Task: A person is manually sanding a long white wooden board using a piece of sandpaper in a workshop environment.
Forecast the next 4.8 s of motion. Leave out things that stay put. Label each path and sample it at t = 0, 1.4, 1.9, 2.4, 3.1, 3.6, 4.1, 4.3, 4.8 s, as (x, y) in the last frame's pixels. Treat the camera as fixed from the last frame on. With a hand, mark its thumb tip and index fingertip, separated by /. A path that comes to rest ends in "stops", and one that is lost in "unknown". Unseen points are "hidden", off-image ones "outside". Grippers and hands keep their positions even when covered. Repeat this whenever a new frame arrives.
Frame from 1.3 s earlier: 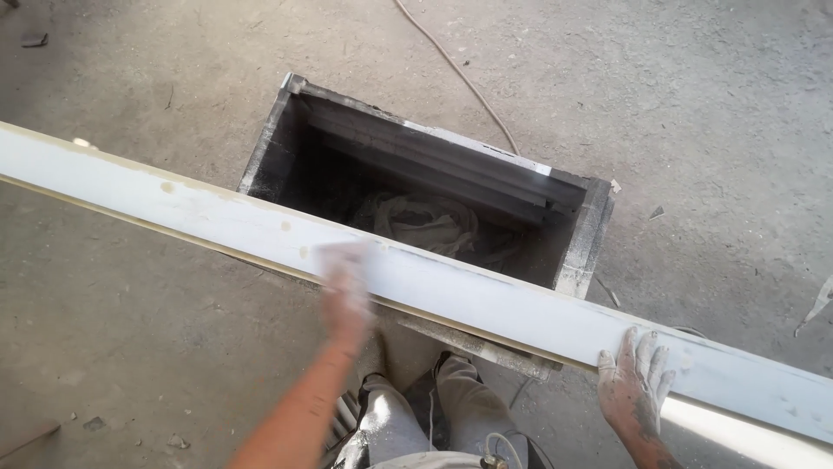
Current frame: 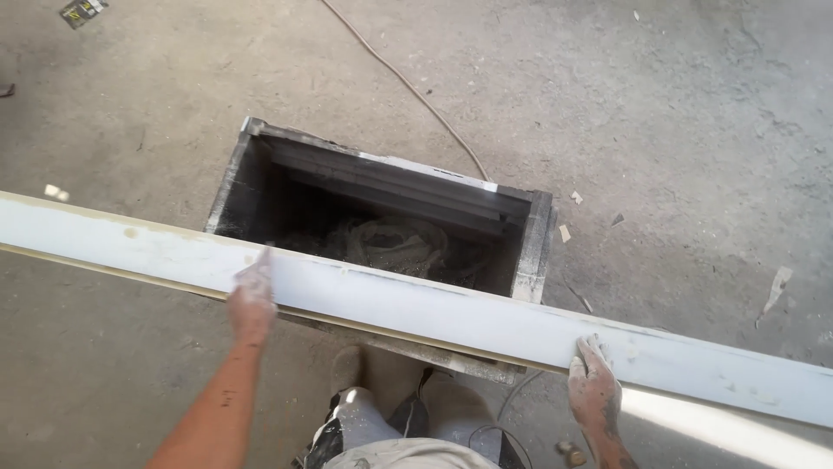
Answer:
long white wooden board: (319, 289) (321, 292) (316, 291) (315, 293) (314, 290) (329, 295) (367, 299) stops
folded reddish sandpaper piece: (258, 267) (375, 283) (365, 282) (359, 278) (371, 266) (377, 269) (375, 328) (381, 417) (435, 378)
left hand: (262, 275)/(269, 295) (283, 238)/(273, 260) (277, 235)/(268, 257) (277, 237)/(268, 258) (277, 236)/(267, 257) (293, 238)/(285, 259) (330, 242)/(320, 257) (351, 268)/(364, 242) (319, 319)/(326, 291)
right hand: (578, 362)/(582, 339) (369, 280)/(376, 275) (353, 283)/(362, 282) (348, 276)/(356, 276) (356, 274)/(364, 275) (369, 267)/(379, 269) (358, 341)/(368, 339) (393, 408)/(383, 398) (421, 375)/(440, 364)

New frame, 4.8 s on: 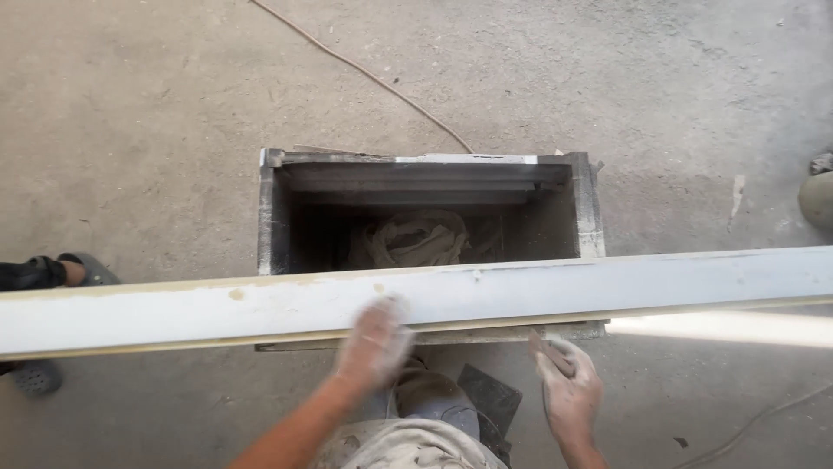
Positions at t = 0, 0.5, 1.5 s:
long white wooden board: (441, 296) (446, 290) (424, 292)
folded reddish sandpaper piece: (552, 354) (504, 302) (313, 301)
left hand: (411, 333)/(401, 303) (226, 268)/(210, 250) (208, 253)/(201, 272)
right hand: (540, 356)/(549, 340) (479, 320)/(480, 296) (293, 321)/(282, 318)

